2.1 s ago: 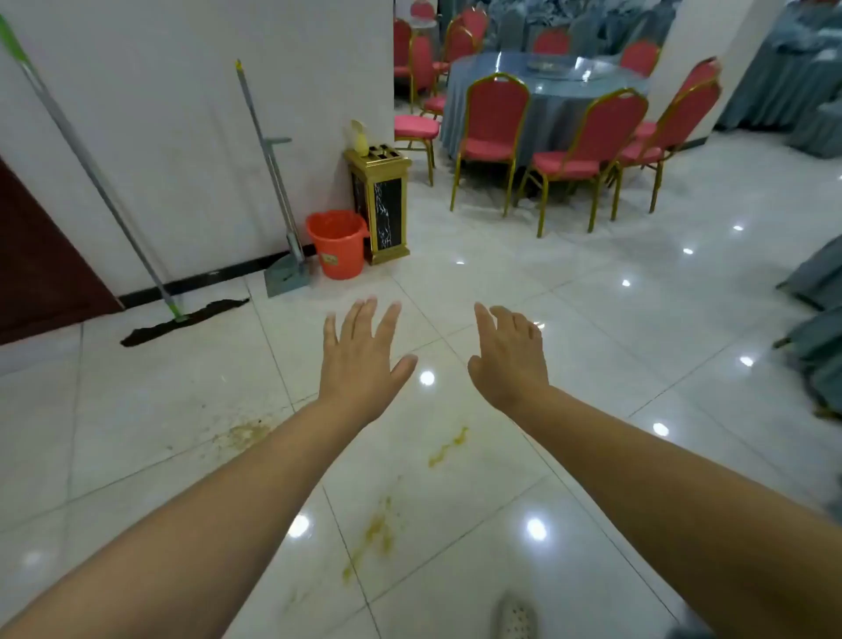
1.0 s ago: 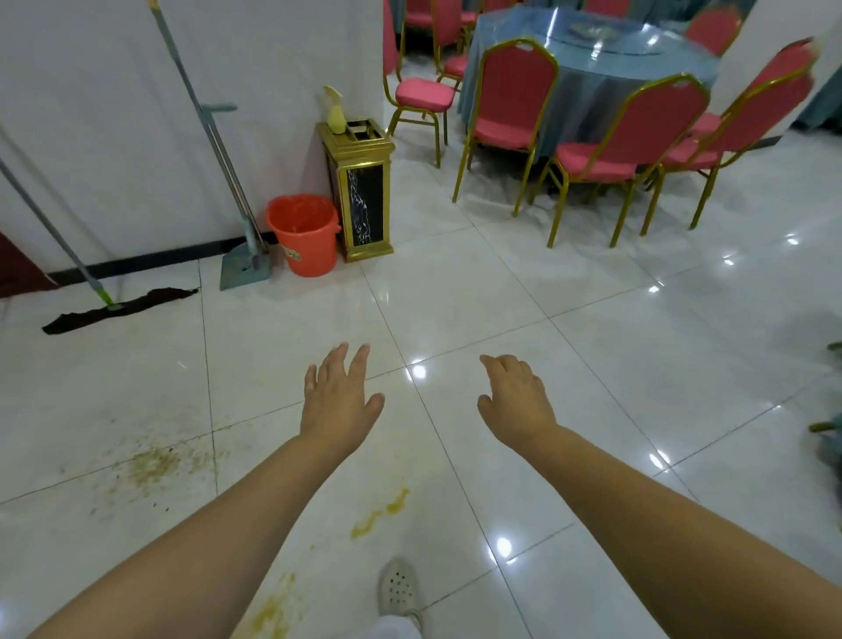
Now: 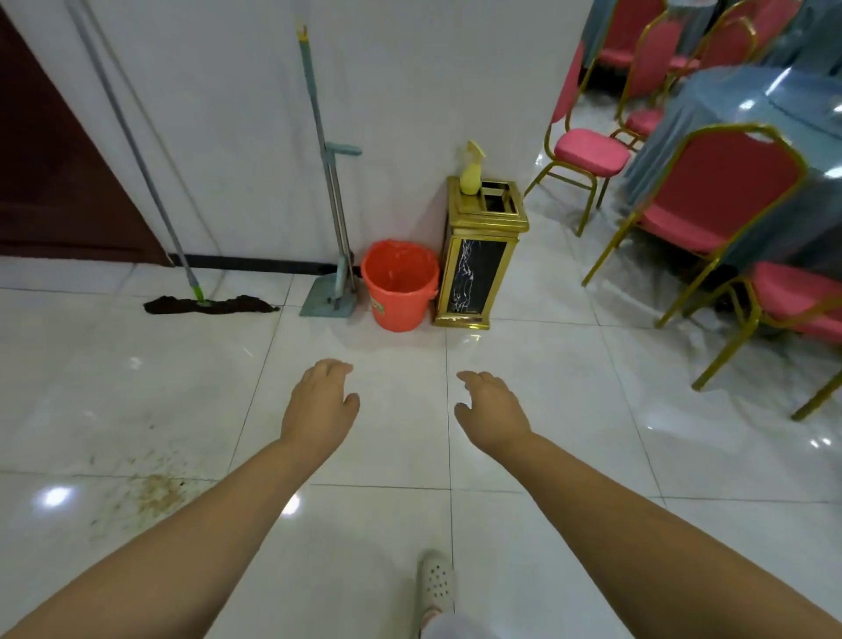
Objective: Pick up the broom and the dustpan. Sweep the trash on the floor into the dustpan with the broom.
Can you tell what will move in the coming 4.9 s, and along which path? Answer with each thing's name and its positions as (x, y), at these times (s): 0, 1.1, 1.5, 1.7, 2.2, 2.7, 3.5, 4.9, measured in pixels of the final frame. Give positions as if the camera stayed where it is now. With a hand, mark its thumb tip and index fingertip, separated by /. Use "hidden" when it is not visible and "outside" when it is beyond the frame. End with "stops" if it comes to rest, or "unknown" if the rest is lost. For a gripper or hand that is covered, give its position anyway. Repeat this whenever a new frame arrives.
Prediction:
teal broom with yellow-tipped handle: (329, 191) (329, 191) (329, 191) (329, 191) (329, 191) (304, 194) (217, 250) (109, 307)
teal long-handled dustpan: (328, 291) (328, 291) (328, 291) (328, 291) (328, 291) (315, 162) (266, 195) (135, 287)
left hand: (351, 390)/(347, 361) (312, 190)/(312, 188) (310, 167)/(310, 168) (308, 154)/(308, 154) (322, 146)/(318, 147) (303, 162)/(297, 166) (241, 173)/(254, 180) (116, 247)/(131, 237)
right hand: (463, 401)/(461, 368) (377, 186)/(373, 181) (359, 149)/(353, 155) (356, 133)/(354, 140) (344, 134)/(341, 135) (328, 147)/(323, 149) (233, 165)/(247, 186) (77, 185)/(69, 212)

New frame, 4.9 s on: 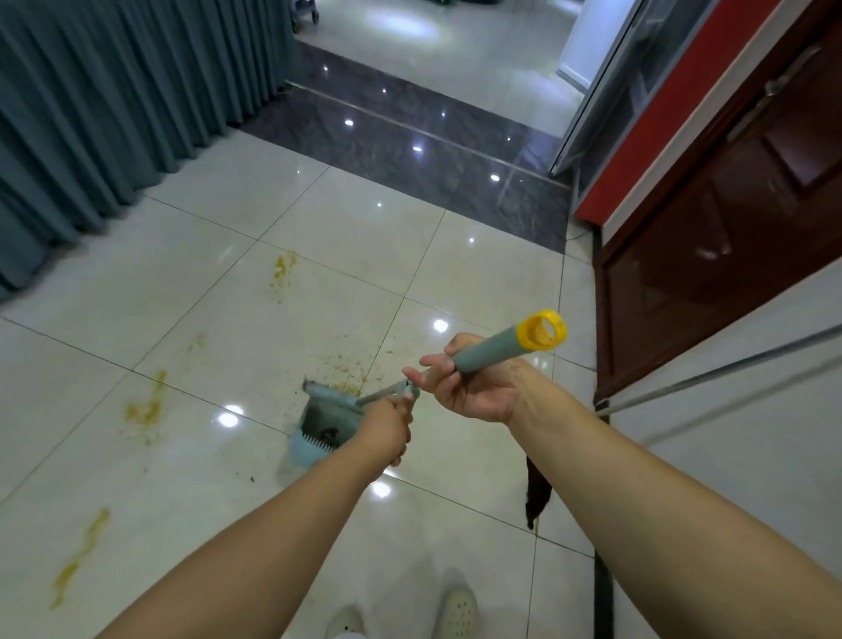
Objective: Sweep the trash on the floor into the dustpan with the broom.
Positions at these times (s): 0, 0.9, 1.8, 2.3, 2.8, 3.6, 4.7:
teal broom with yellow-tipped handle: (421, 379) (390, 391) (319, 555) outside (363, 453) (407, 370) (189, 553)
teal long-handled dustpan: (329, 424) (302, 474) outside outside outside (317, 523) outside
pile of yellow-brown crumbs: (349, 378) (349, 378) (349, 378) (349, 378) (349, 378) (341, 391) (333, 392)
left hand: (407, 398)/(412, 416) (309, 423)/(339, 445) outside outside (241, 599)/(278, 599) (299, 473)/(338, 482) outside
right hand: (441, 364)/(425, 355) (419, 385)/(397, 379) unknown

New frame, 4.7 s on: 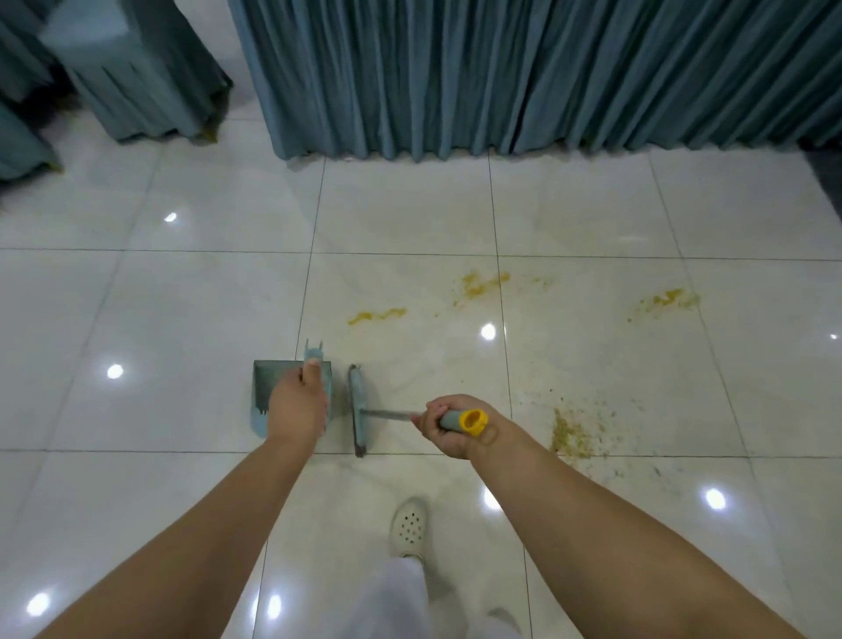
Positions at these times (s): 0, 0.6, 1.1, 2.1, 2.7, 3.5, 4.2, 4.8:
teal broom with yellow-tipped handle: (405, 416) (588, 410) (595, 420) (472, 342) (638, 333) (694, 359) (530, 285) (466, 257)
teal long-handled dustpan: (283, 387) (397, 341) (404, 323) (342, 311) (479, 284) (542, 268) (396, 223) (348, 188)
left hand: (310, 351)/(322, 390) (412, 322)/(411, 344) (427, 308)/(423, 330) (374, 293)/(375, 318) (494, 262)/(483, 286) (563, 249)/(548, 271) (420, 203)/(416, 231) (380, 174)/(376, 199)
right hand: (426, 410)/(420, 411) (627, 417)/(616, 413) (634, 433)/(631, 429) (490, 345)/(485, 342) (673, 336)/(655, 338) (741, 364)/(717, 367) (552, 290)/(549, 285) (486, 262)/(485, 256)

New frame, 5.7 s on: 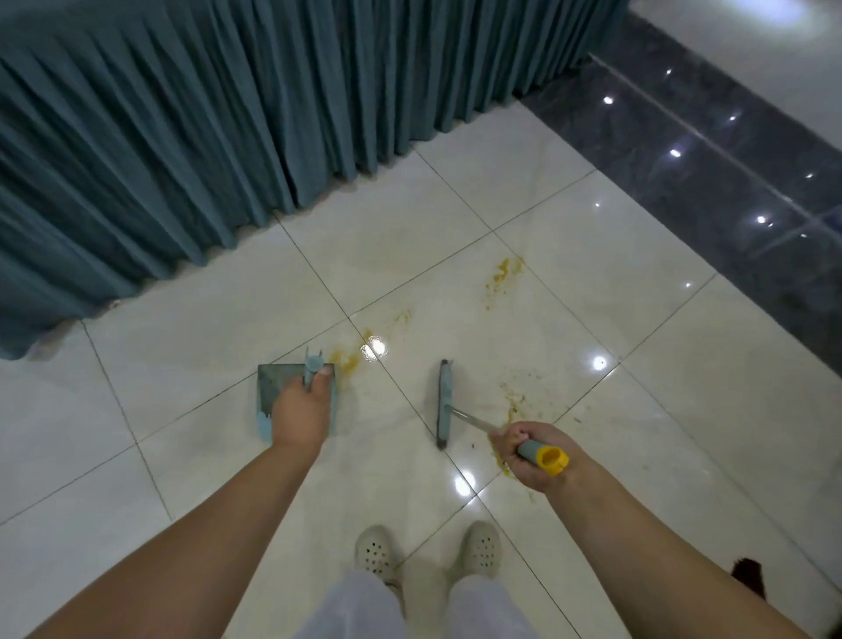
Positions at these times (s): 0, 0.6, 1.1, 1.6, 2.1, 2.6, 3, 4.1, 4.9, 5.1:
teal broom with yellow-tipped handle: (485, 426) (532, 366) (644, 370) (692, 423) (582, 481) (625, 519) (583, 552) (706, 585) outside (799, 617)
teal long-handled dustpan: (292, 390) (413, 350) (519, 340) (550, 355) (482, 412) (443, 490) (421, 512) (563, 579) outside outside
pile of yellow-brown crumbs: (508, 432) (508, 432) (508, 432) (574, 440) (600, 461) (590, 497) (525, 442) stops
left hand: (321, 364)/(320, 390) (432, 334)/(426, 357) (535, 326)/(522, 347) (564, 341)/(551, 364) (507, 395)/(497, 417) (460, 461)/(456, 490) (452, 486)/(442, 509) (585, 555)/(571, 575) outside (691, 638)/outside
right hand: (507, 437)/(501, 428) (557, 370)/(545, 367) (676, 372)/(655, 375) (733, 434)/(710, 428) (624, 496)/(604, 487) (657, 541)/(639, 529) (622, 570)/(604, 554) (751, 601)/(728, 590) outside outside/(822, 616)

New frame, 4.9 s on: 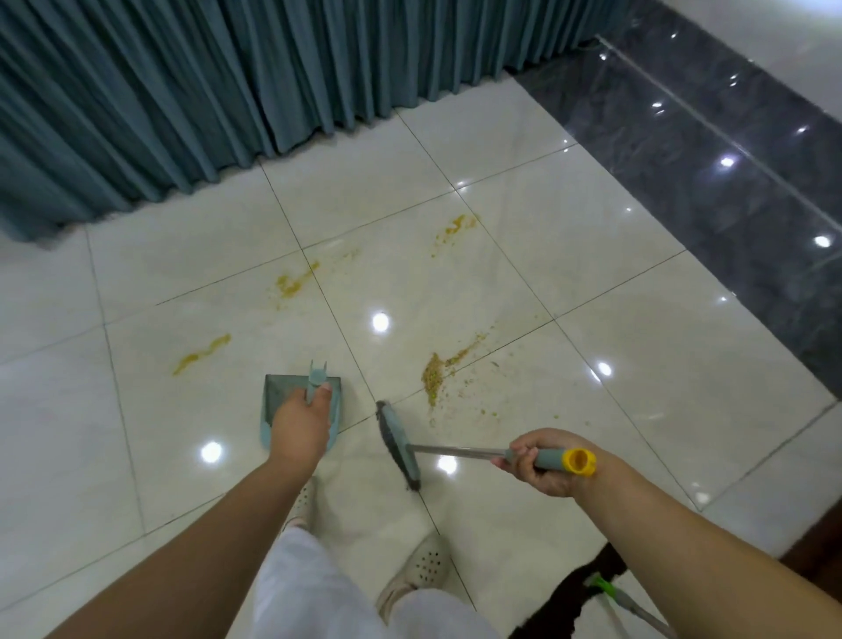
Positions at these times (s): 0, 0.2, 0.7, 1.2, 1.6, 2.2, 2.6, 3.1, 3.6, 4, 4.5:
teal broom with yellow-tipped handle: (478, 453) (493, 429) (516, 387) (505, 357) (460, 395) (417, 567) (423, 471) (452, 300) (465, 256) (489, 328) (530, 334)
teal long-handled dustpan: (301, 401) (311, 395) (352, 349) (371, 261) (371, 251) (384, 293) (435, 266) (470, 204) (476, 178) (495, 193) (514, 222)
pile of yellow-brown crumbs: (435, 374) (435, 374) (451, 365) (437, 377) stops
left hand: (322, 380)/(321, 402) (331, 376)/(329, 399) (375, 326)/(371, 349) (391, 255)/(384, 275) (394, 252)/(377, 265) (409, 305)/(386, 315) (451, 267)/(430, 274) (476, 209)/(460, 219) (489, 188)/(471, 194) (504, 199)/(490, 210) (531, 227)/(515, 238)
right hand: (510, 455)/(502, 459) (525, 434)/(518, 434) (546, 401)/(538, 398) (517, 375)/(517, 366) (471, 418)/(471, 411) (426, 600)/(436, 590) (415, 473)/(424, 479) (444, 302)/(445, 294) (451, 267)/(452, 258) (479, 336)/(478, 327) (516, 350)/(517, 344)

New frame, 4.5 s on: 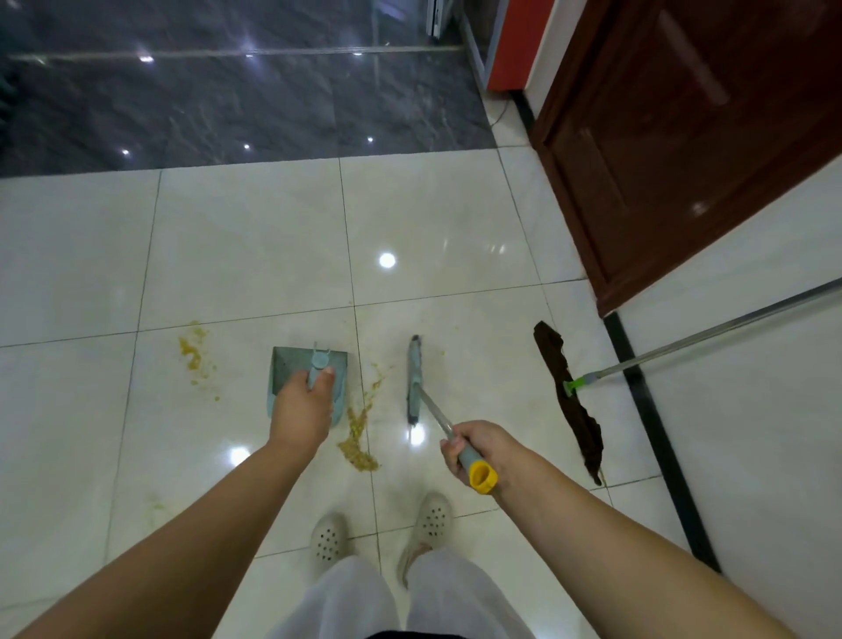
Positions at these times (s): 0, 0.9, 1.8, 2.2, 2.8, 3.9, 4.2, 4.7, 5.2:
teal broom with yellow-tipped handle: (439, 416) (486, 361) (527, 359) (527, 324) (460, 240) (425, 202) (426, 155) (396, 184) (404, 273)
teal long-handled dustpan: (308, 378) (361, 361) (382, 318) (395, 254) (341, 189) (329, 200) (335, 184) (324, 218) (327, 304)
left hand: (326, 363)/(326, 384) (361, 356)/(364, 376) (393, 302)/(397, 325) (399, 245)/(402, 263) (353, 182)/(358, 199) (332, 190)/(344, 203) (335, 182)/(347, 193) (321, 217)/(338, 227) (328, 302)/(347, 309)
right hand: (450, 440)/(447, 438) (479, 388)/(482, 386) (529, 385)/(526, 388) (528, 336)/(525, 335) (475, 258)/(473, 251) (443, 216)/(446, 212) (435, 162)/(436, 163) (409, 192)/(404, 203) (431, 281)/(431, 284)

